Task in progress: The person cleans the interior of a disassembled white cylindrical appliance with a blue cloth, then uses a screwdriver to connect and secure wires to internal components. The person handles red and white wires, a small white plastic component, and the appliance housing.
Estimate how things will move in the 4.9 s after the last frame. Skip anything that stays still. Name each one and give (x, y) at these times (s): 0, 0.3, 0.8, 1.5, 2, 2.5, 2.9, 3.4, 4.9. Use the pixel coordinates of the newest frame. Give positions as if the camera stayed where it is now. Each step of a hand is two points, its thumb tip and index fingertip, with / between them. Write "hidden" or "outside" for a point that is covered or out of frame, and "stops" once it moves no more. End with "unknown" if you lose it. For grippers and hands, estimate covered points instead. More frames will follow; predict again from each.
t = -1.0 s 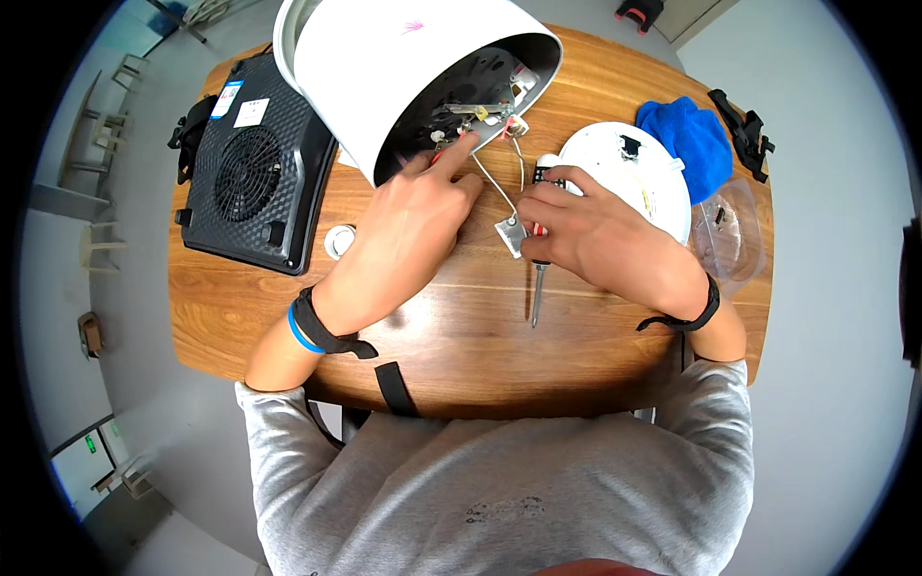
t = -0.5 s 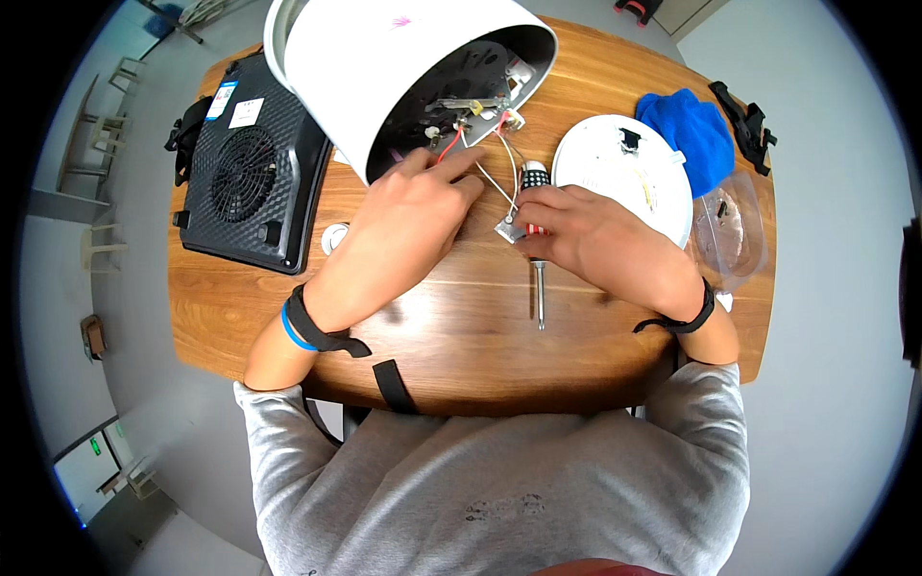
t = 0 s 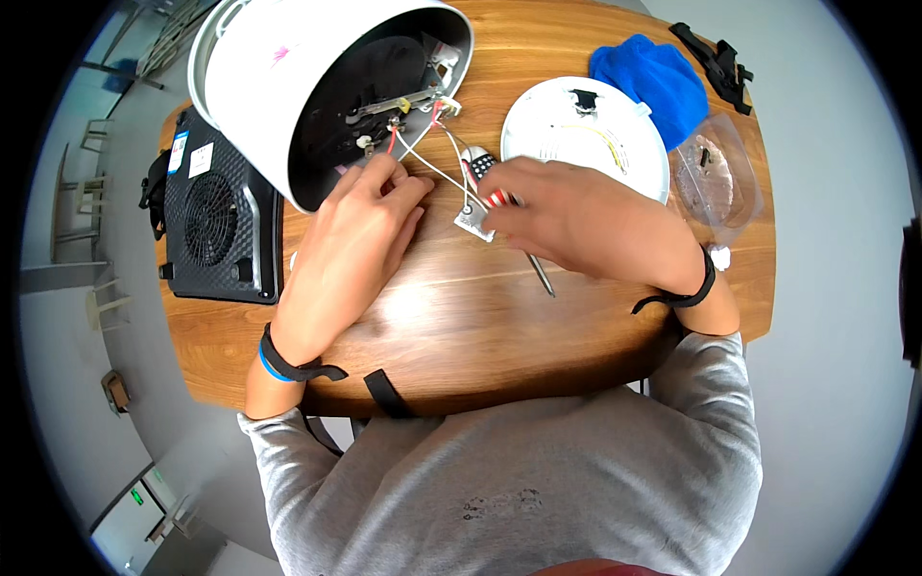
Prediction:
short yellow wire: (601, 137) (601, 137) (589, 129) (567, 123) (570, 128) (580, 152) (587, 171) (595, 192) (595, 192)
red wire: (392, 145) (389, 151) (385, 173) (389, 182) (390, 185) (383, 186) (377, 189) (385, 185) (379, 180)
left hand: (409, 212)/(424, 188) (410, 222)/(422, 193) (404, 244)/(419, 219) (395, 245)/(423, 219) (391, 243)/(427, 210) (396, 243)/(416, 222) (418, 238)/(423, 228) (403, 249)/(417, 236) (406, 244)/(410, 235)
right hand: (517, 236)/(498, 217) (599, 146)/(598, 124) (623, 152)/(620, 140) (614, 178)/(611, 161) (607, 180)/(609, 165) (593, 170)/(605, 156) (605, 177)/(610, 160) (596, 144)/(602, 135) (709, 178)/(708, 173)

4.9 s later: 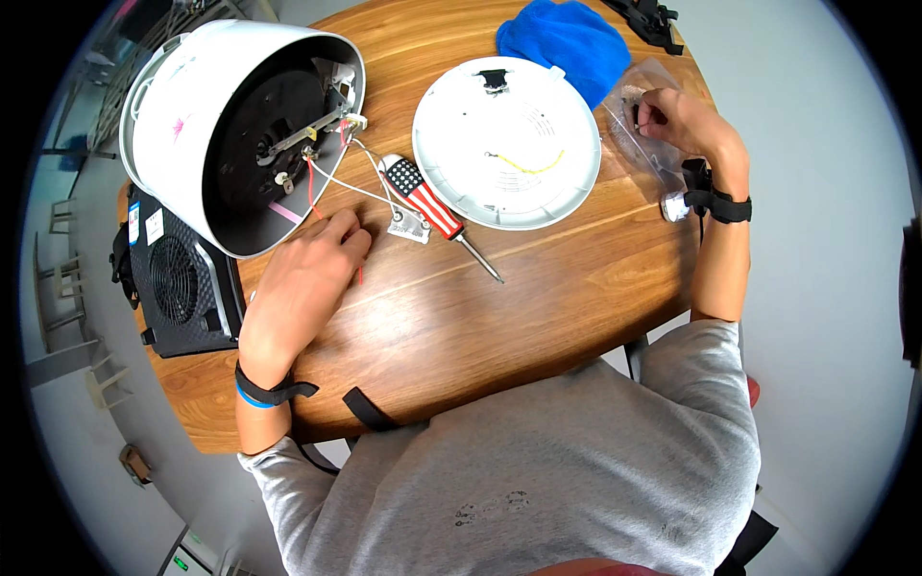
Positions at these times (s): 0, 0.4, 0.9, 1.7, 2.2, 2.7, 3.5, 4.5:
clear plastic parts tray: (645, 122) (645, 122) (645, 122) (645, 122) (644, 121) (640, 129) (624, 160) (670, 154)
left hand: (351, 264)/(353, 254) (355, 258)/(353, 250) (349, 259)/(352, 249) (358, 255)/(354, 248) (359, 256)/(356, 247) (349, 266)/(356, 250) (339, 271)/(355, 248) (442, 225)/(444, 199)
right hand: (651, 127)/(649, 122) (661, 162)/(659, 144) (651, 131)/(655, 126) (636, 115)/(626, 98) (641, 121)/(644, 116) (653, 139)/(647, 128) (631, 154)/(615, 139) (639, 156)/(632, 137)

